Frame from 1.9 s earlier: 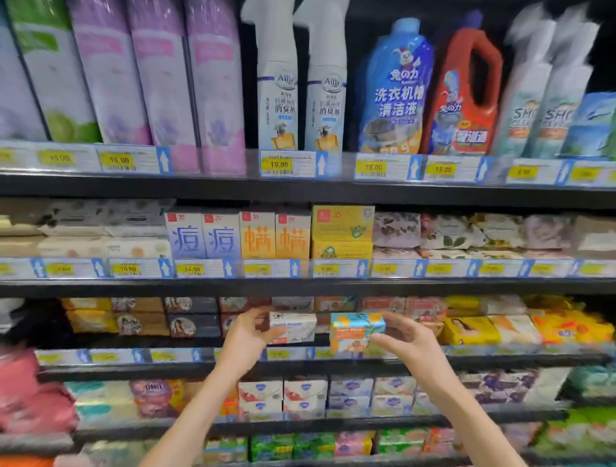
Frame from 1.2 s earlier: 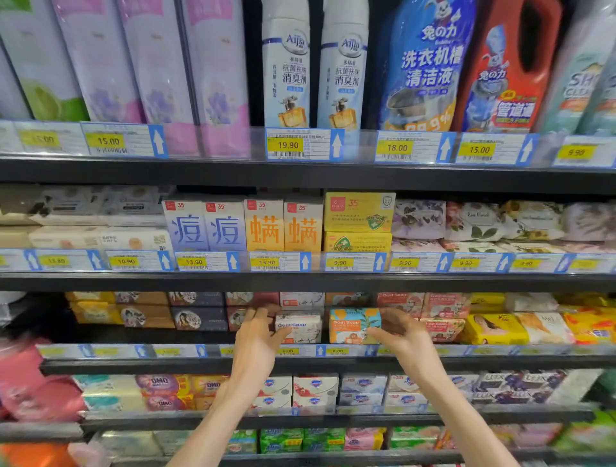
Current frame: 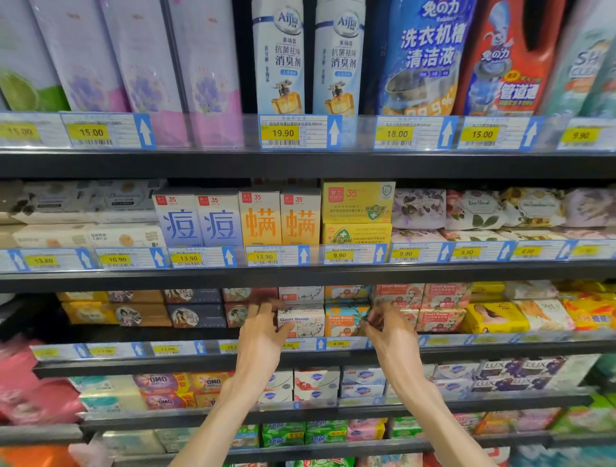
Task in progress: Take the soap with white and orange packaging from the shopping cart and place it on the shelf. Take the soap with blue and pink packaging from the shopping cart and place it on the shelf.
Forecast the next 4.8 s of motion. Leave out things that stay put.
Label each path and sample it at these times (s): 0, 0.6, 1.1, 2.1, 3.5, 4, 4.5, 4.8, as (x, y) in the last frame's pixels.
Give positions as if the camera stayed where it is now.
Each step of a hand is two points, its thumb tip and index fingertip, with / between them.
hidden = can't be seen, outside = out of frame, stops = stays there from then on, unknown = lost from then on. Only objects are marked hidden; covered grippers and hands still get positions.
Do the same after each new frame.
left hand: (292, 319)/(280, 305) (267, 336)/(255, 318) outside unknown
right hand: (364, 324)/(370, 322) (333, 331)/(338, 331) outside unknown

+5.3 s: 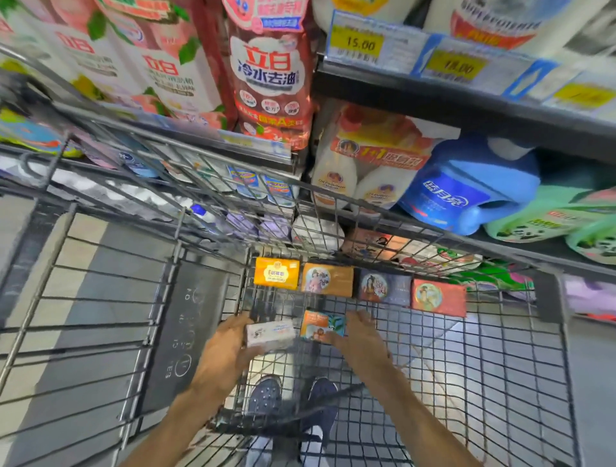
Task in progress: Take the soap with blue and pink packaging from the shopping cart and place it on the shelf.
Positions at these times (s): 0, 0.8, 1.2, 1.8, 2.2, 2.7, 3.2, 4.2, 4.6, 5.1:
white Goat Soap box: (270, 334) (284, 338) (415, 347) hidden hidden hidden hidden hidden hidden hidden
orange and teal soap box: (323, 326) (340, 334) (525, 379) hidden hidden hidden hidden hidden hidden hidden
left hand: (266, 348)/(258, 329) (271, 355)/(267, 326) (379, 377)/(385, 336) unknown
right hand: (328, 333)/(348, 314) (348, 350)/(357, 326) (577, 451)/(600, 404) unknown

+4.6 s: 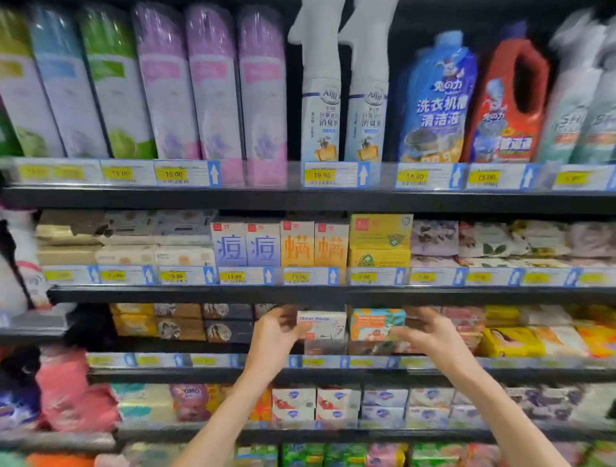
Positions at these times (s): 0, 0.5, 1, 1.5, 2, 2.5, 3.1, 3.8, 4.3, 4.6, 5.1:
left hand: (311, 328)/(301, 316) (318, 319)/(307, 330) (316, 319)/(305, 322) (314, 318)/(303, 320) (301, 335)/(290, 316) (164, 453)/(152, 418) unknown
right hand: (392, 332)/(396, 314) (402, 330)/(408, 311) (390, 328)/(400, 311) (387, 322)/(401, 329) (388, 330)/(398, 327) (234, 418)/(234, 380) unknown

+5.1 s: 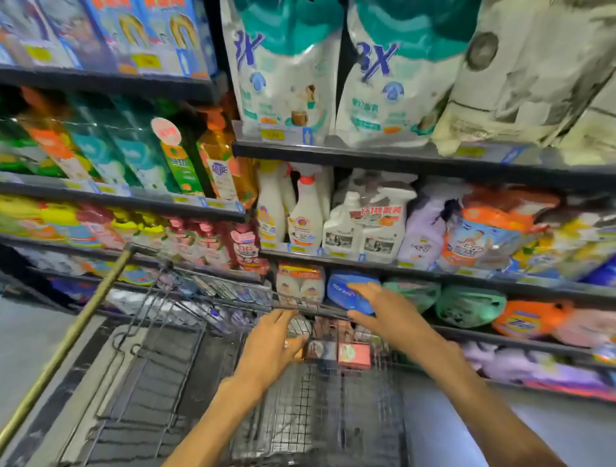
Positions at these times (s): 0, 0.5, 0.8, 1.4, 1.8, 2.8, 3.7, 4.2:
dark blue soap box: (322, 350) (322, 350) (322, 350) (319, 347) (309, 356) (406, 341) hidden hidden
pink soap box: (354, 354) (354, 354) (354, 354) (354, 356) (354, 360) (480, 389) hidden hidden
left hand: (305, 334)/(297, 311) (312, 355)/(312, 339) (316, 359)/(317, 339) (317, 356)/(314, 344) (307, 363)/(307, 351) (398, 346)/(396, 323) unknown
right hand: (349, 315)/(351, 286) (347, 349)/(350, 337) (350, 363)/(352, 351) (350, 350)/(364, 342) (346, 353)/(365, 346) (502, 417)/(521, 400) unknown

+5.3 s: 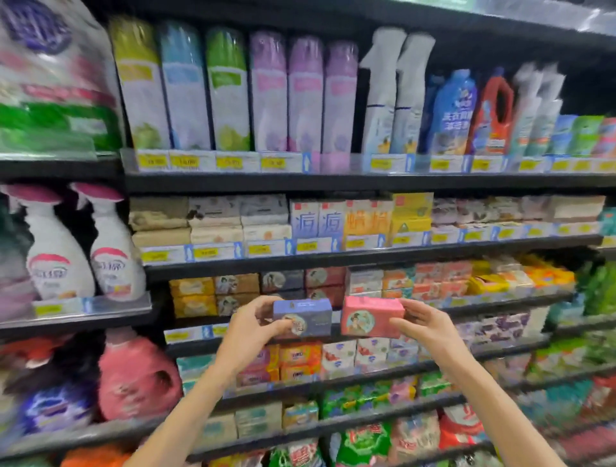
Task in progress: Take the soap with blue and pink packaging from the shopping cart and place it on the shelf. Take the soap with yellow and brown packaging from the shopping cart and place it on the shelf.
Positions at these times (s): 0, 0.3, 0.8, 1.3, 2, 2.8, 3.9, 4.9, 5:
dark blue soap box: (302, 317) (280, 302) (285, 304) (283, 304) (284, 303) (284, 304) hidden hidden hidden
pink soap box: (372, 317) (339, 301) (338, 294) (328, 296) (326, 300) (327, 297) hidden hidden hidden
left hand: (291, 323)/(285, 305) (272, 305)/(262, 289) (278, 302)/(263, 296) stops
right hand: (393, 326)/(395, 306) (357, 302)/(358, 287) (352, 295)/(356, 279) (342, 295)/(346, 284) (344, 301)/(347, 295) (314, 314)/(313, 309) outside unknown

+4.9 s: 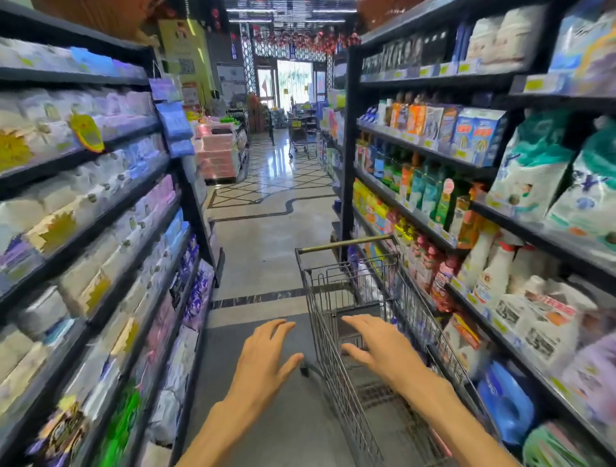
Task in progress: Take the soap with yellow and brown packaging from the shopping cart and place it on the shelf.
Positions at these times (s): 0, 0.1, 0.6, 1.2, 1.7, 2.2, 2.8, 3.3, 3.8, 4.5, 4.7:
dark blue soap box: hidden hidden (426, 401) (426, 401) (426, 401) (426, 401) (413, 383) (407, 378) (416, 357) (542, 385) outside
pink soap box: hidden hidden (447, 435) (447, 435) (447, 435) (447, 435) (446, 435) (440, 438) (437, 409) outside outside
left hand: (302, 354)/(292, 323) (310, 328)/(302, 302) (367, 279)/(373, 264) (409, 349)/(419, 340) (409, 386)/(427, 382) (415, 401)/(427, 392) (405, 388)/(410, 380) (401, 382)/(404, 376) (405, 362)/(414, 354) (526, 374)/(561, 388) outside
right hand: (344, 342)/(344, 312) (347, 321)/(348, 295) (391, 286)/(404, 273) (436, 358)/(451, 356) (424, 395)/(436, 397) (423, 412)/(432, 412) (444, 422)/(467, 442) (436, 427)/(469, 445) (439, 407)/(447, 408) outside outside

